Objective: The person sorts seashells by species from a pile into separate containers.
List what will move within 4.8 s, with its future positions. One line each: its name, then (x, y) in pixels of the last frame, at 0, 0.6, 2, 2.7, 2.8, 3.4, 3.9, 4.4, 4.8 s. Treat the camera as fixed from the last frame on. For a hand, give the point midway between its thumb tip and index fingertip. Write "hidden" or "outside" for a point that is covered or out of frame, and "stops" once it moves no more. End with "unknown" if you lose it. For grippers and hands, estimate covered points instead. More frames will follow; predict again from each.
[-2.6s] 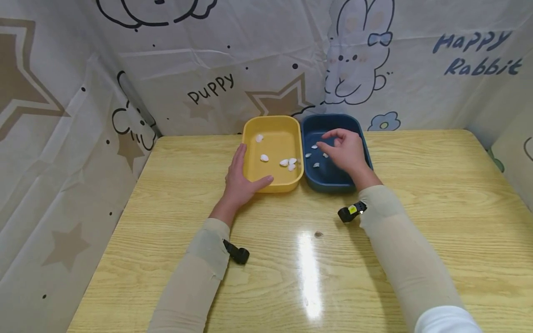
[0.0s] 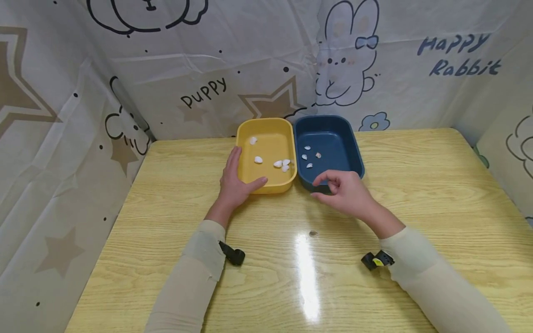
small brown seashell: (313, 233) (313, 233) (313, 233) (306, 226) (306, 225) (305, 225) (306, 224) (306, 223) (307, 216)
right hand: (312, 191) (312, 208) (314, 226) (308, 218) (306, 217) (305, 224) (304, 224) (305, 222) (305, 216)

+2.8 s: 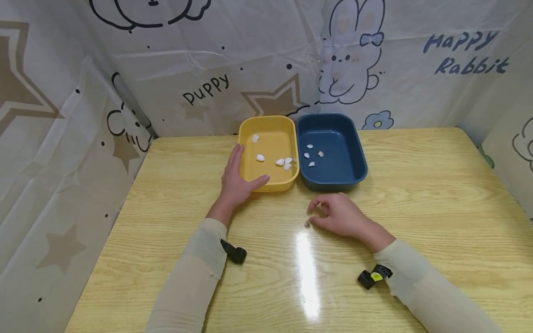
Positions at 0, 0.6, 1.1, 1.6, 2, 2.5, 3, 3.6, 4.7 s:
small brown seashell: (307, 224) (307, 224) (307, 223) (308, 221) (309, 215) (310, 202) (313, 183) (317, 159) (316, 144)
right hand: (308, 216) (307, 223) (306, 223) (307, 221) (307, 215) (308, 203) (313, 184) (316, 160) (316, 144)

